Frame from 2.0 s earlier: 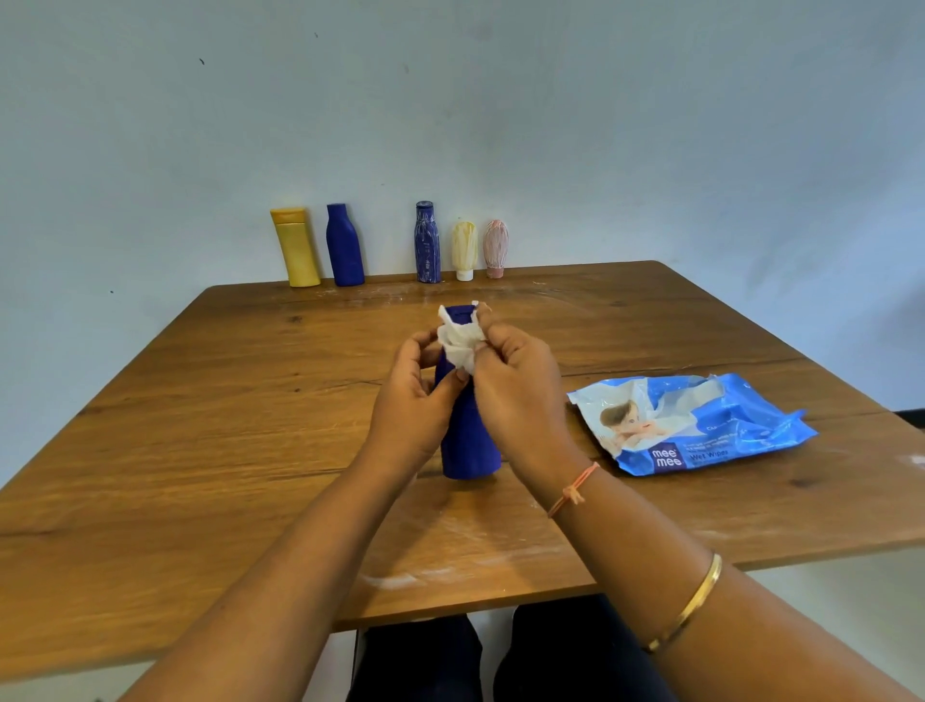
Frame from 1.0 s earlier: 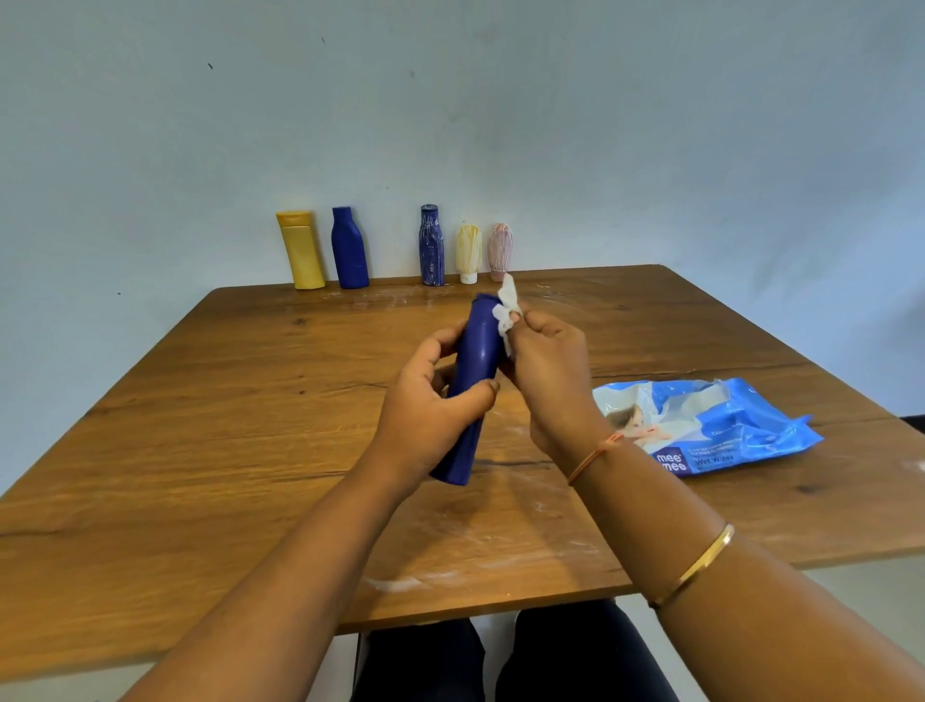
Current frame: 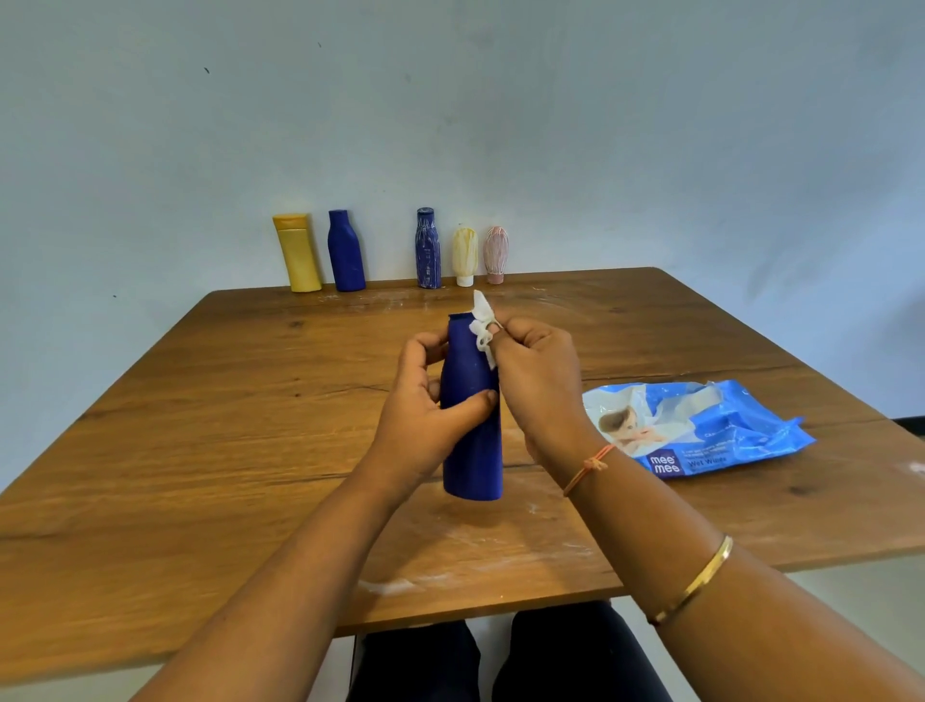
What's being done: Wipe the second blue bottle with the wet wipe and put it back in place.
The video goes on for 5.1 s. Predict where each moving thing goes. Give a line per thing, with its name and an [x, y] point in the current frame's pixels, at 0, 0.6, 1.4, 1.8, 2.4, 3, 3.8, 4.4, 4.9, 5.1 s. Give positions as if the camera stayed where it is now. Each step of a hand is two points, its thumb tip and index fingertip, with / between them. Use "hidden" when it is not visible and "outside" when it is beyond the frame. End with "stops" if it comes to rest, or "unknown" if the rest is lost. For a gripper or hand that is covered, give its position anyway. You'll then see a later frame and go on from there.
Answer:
plain blue bottle: [471, 405] [477, 390] [450, 374] [437, 383] [427, 387] [425, 384] [420, 385] [420, 377] [418, 390] [419, 385]
white wet wipe: [483, 326] [498, 311] [500, 314] [459, 330] [406, 363] [409, 345] [397, 353] [416, 345] [390, 360] [404, 339]
left hand: [499, 394]/[465, 331] [483, 372]/[454, 303] [475, 395]/[471, 336] [462, 397]/[453, 353] [452, 378]/[451, 341] [457, 381]/[441, 331] [454, 380]/[434, 333] [457, 382]/[438, 333] [446, 379]/[442, 346] [454, 384]/[436, 329]
right hand: [487, 326]/[469, 349] [497, 325]/[468, 324] [511, 317]/[488, 307] [478, 325]/[451, 297] [439, 386]/[409, 327] [421, 341]/[388, 289] [412, 349]/[374, 298] [424, 347]/[391, 295] [401, 356]/[363, 305] [419, 336]/[394, 285]

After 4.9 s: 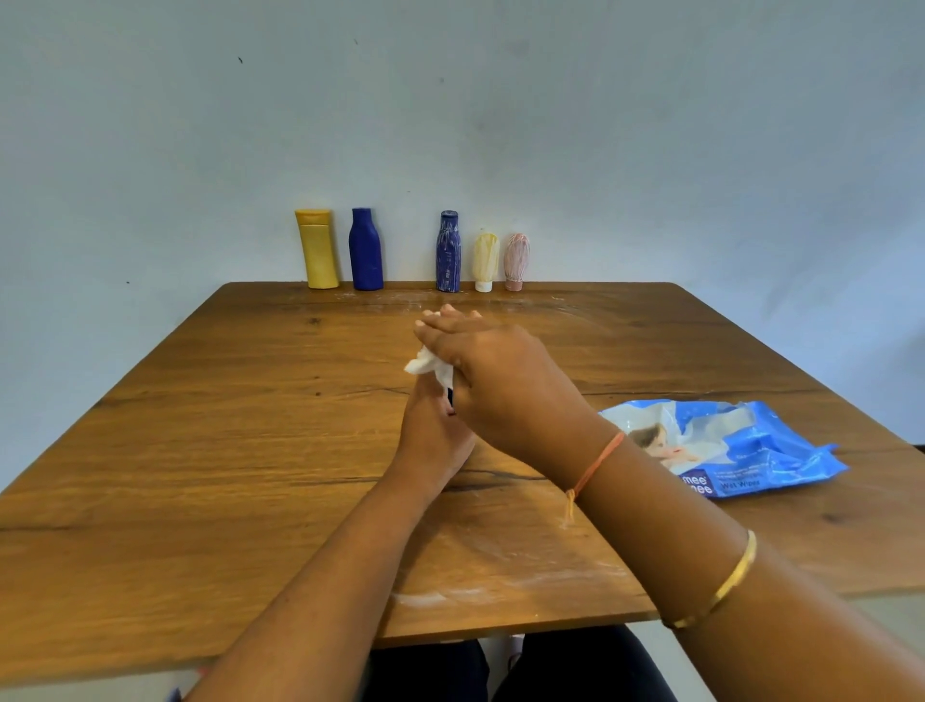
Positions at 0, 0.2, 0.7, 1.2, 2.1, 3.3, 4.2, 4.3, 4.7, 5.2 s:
plain blue bottle: [449, 397] [452, 392] [454, 380] [452, 383] [448, 381] [422, 380] [428, 389] [425, 384] [431, 382] [420, 378]
white wet wipe: [431, 365] [444, 343] [466, 352] [458, 361] [453, 368] [418, 421] [468, 381] [423, 413] [423, 415] [427, 406]
left hand: [480, 387]/[476, 352] [487, 392]/[473, 335] [488, 387]/[472, 340] [485, 391]/[477, 349] [485, 369]/[454, 340] [423, 366]/[457, 369] [425, 371]/[454, 370] [434, 371]/[464, 376] [434, 375]/[475, 379] [435, 379]/[467, 375]
right hand: [444, 362]/[406, 307] [462, 342]/[437, 288] [478, 349]/[445, 298] [470, 360]/[437, 301] [471, 360]/[459, 321] [433, 420]/[421, 405] [472, 404]/[462, 395] [434, 422]/[431, 415] [435, 441]/[427, 432] [435, 422]/[431, 416]

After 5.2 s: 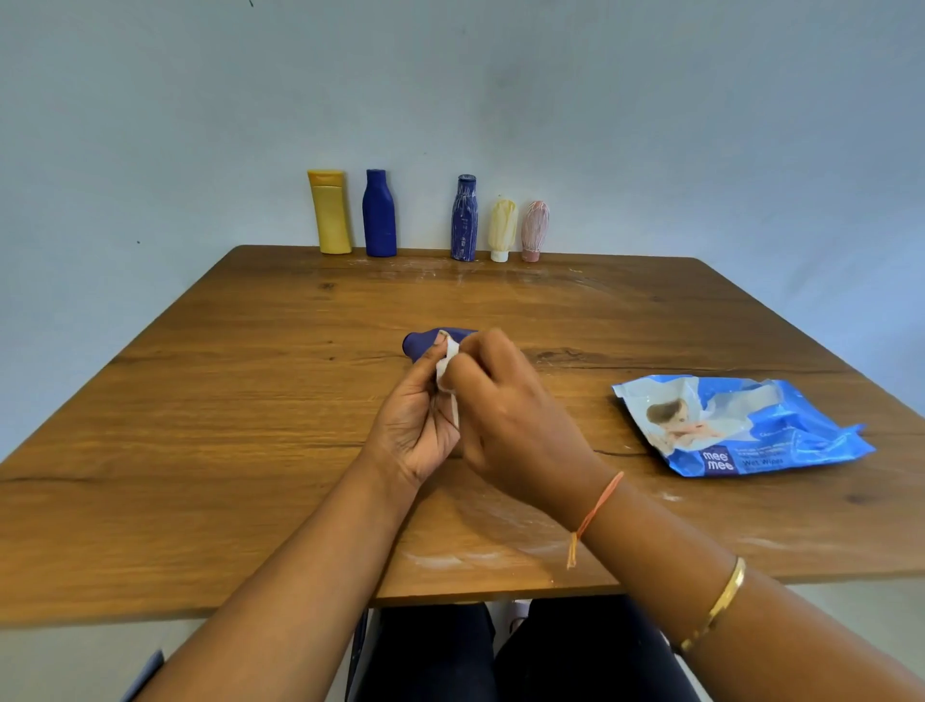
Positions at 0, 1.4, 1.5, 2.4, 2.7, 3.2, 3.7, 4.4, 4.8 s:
white wet wipe: [447, 371] [458, 364] [464, 360] [490, 360] [471, 397] [453, 404] [471, 392] [478, 385] [482, 373]
left hand: [453, 344]/[485, 342] [454, 350]/[480, 342] [457, 348]/[483, 341] [459, 344]/[469, 330] [451, 342]/[480, 337] [459, 342]/[486, 339] [450, 345]/[469, 338] stops
right hand: [454, 387]/[450, 381] [466, 363]/[464, 358] [469, 365]/[466, 359] [497, 347]/[490, 341] [478, 395]/[470, 382] [466, 404]/[454, 389] [487, 395]/[480, 382] [497, 388]/[489, 379] [501, 379]/[492, 370]

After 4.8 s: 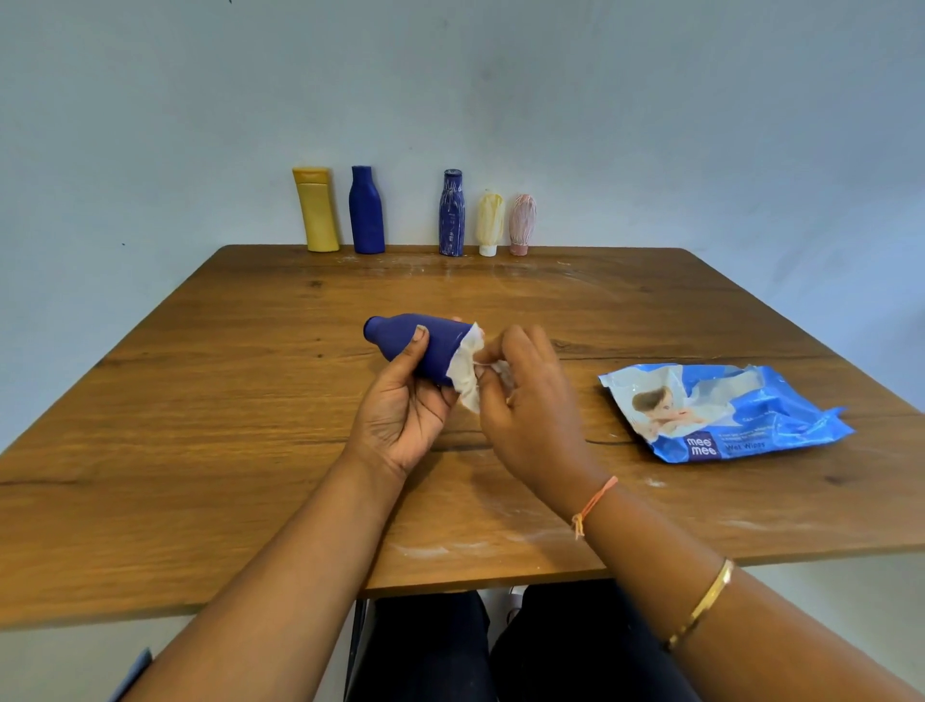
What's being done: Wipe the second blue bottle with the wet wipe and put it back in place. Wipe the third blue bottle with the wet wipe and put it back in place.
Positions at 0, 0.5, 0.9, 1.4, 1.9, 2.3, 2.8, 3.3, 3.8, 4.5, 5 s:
plain blue bottle: [422, 346] [425, 349] [438, 342] [414, 271] [399, 205] [402, 208] [407, 208] stops
white-streaked blue bottle: [451, 214] [451, 214] [451, 214] [451, 214] [451, 214] [451, 214] [451, 214] [451, 214] [451, 214] [458, 218] [463, 268]
white wet wipe: [467, 365] [490, 355] [531, 349] [519, 303] [504, 236] [497, 255] [490, 260] [490, 257] [502, 246] [513, 234] [530, 253]
left hand: [428, 333]/[457, 326] [438, 335]/[450, 319] [463, 354]/[434, 313] [453, 270]/[393, 259] [431, 215]/[380, 197] [430, 217]/[386, 203] [430, 218]/[390, 205] [432, 229]/[394, 208] [433, 230]/[402, 200] [459, 182]/[450, 163] [457, 231]/[434, 228]
right hand: [486, 371]/[477, 361] [508, 353]/[502, 346] [548, 344]/[545, 338] [537, 296]/[532, 288] [518, 232]/[516, 221] [510, 250]/[508, 236] [500, 253]/[499, 242] [498, 250]/[497, 241] [510, 240]/[510, 233] [525, 229]/[520, 224] [542, 248]/[528, 247]

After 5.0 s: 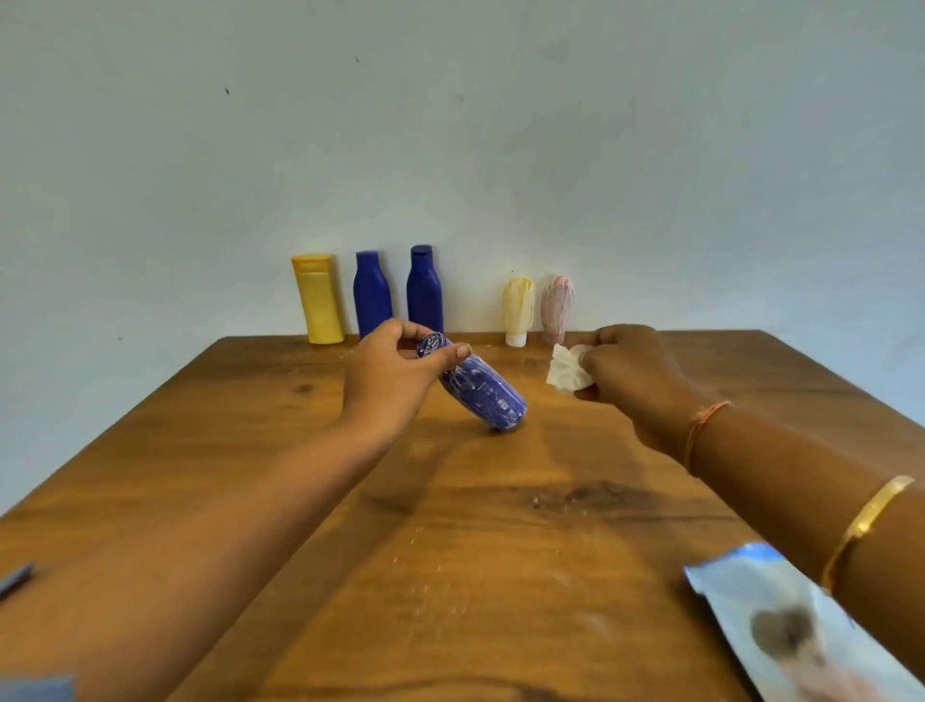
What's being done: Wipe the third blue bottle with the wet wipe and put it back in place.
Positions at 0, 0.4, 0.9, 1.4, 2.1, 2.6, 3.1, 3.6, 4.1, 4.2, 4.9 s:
white-streaked blue bottle: [477, 385] [485, 515] [488, 534] [492, 555] [499, 551] [510, 555] [512, 560] [506, 549] [497, 548] [498, 546] [508, 533]
white wet wipe: [568, 368] [552, 457] [516, 524] [473, 549] [525, 537] [433, 539] [435, 544] [548, 533] [556, 537] [558, 532] [413, 532]
left hand: [466, 340]/[437, 335] [427, 485]/[397, 455] [436, 554]/[415, 490] [441, 586]/[420, 531] [440, 587]/[424, 511] [437, 581]/[421, 516] [446, 590]/[426, 532] [449, 588]/[424, 537] [443, 578]/[423, 521] [442, 574]/[429, 511] [433, 576]/[428, 525]
right hand: [584, 360]/[564, 359] [572, 455]/[548, 417] [543, 543]/[517, 506] [498, 579]/[473, 484] [544, 560]/[521, 483] [443, 570]/[436, 476] [451, 585]/[443, 484] [560, 564]/[555, 481] [568, 565]/[553, 482] [569, 559]/[554, 481] [425, 580]/[408, 474]

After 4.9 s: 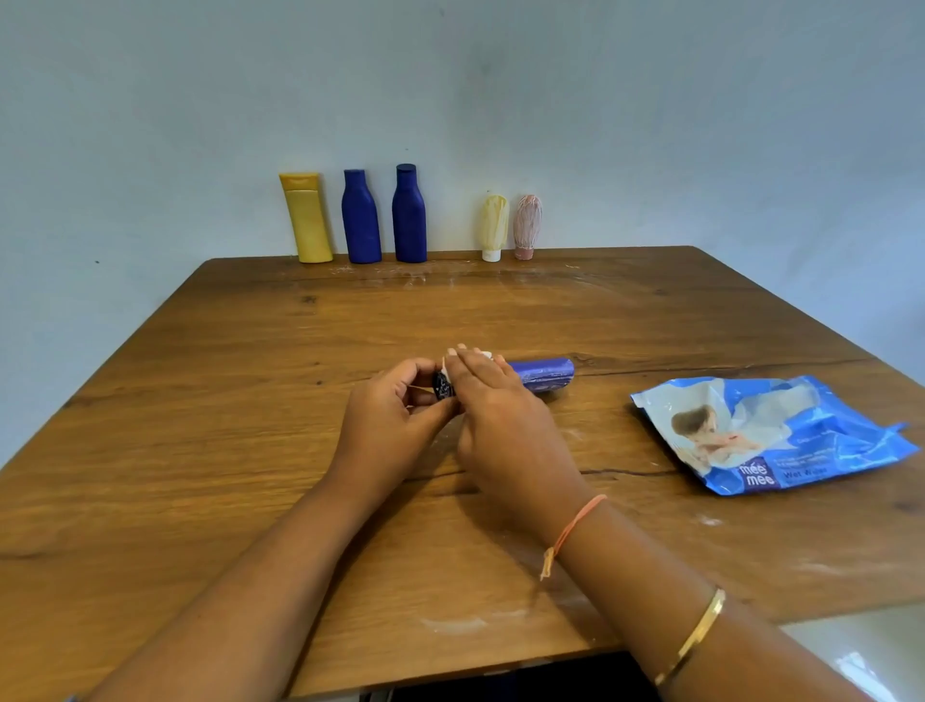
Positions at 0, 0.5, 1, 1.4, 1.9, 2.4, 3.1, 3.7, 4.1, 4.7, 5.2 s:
white wet wipe: [449, 368] [505, 363] [557, 366] [445, 373] [526, 360] [450, 375] [443, 381] [472, 374] [527, 362] [476, 369] [473, 377]
left hand: [463, 401]/[458, 365] [469, 399]/[455, 365] [465, 396]/[454, 372] [458, 398]/[449, 379] [461, 407]/[455, 362] [458, 407]/[451, 375] [454, 406]/[452, 380] [453, 402]/[443, 379] [453, 408]/[448, 366] stops
right hand: [461, 396]/[442, 329] [514, 381]/[505, 323] [560, 384]/[555, 321] [474, 408]/[441, 341] [533, 376]/[523, 317] [464, 408]/[444, 343] [459, 413]/[438, 348] [470, 424]/[453, 354] [538, 398]/[528, 333] [495, 401]/[475, 338] [467, 427]/[451, 353]

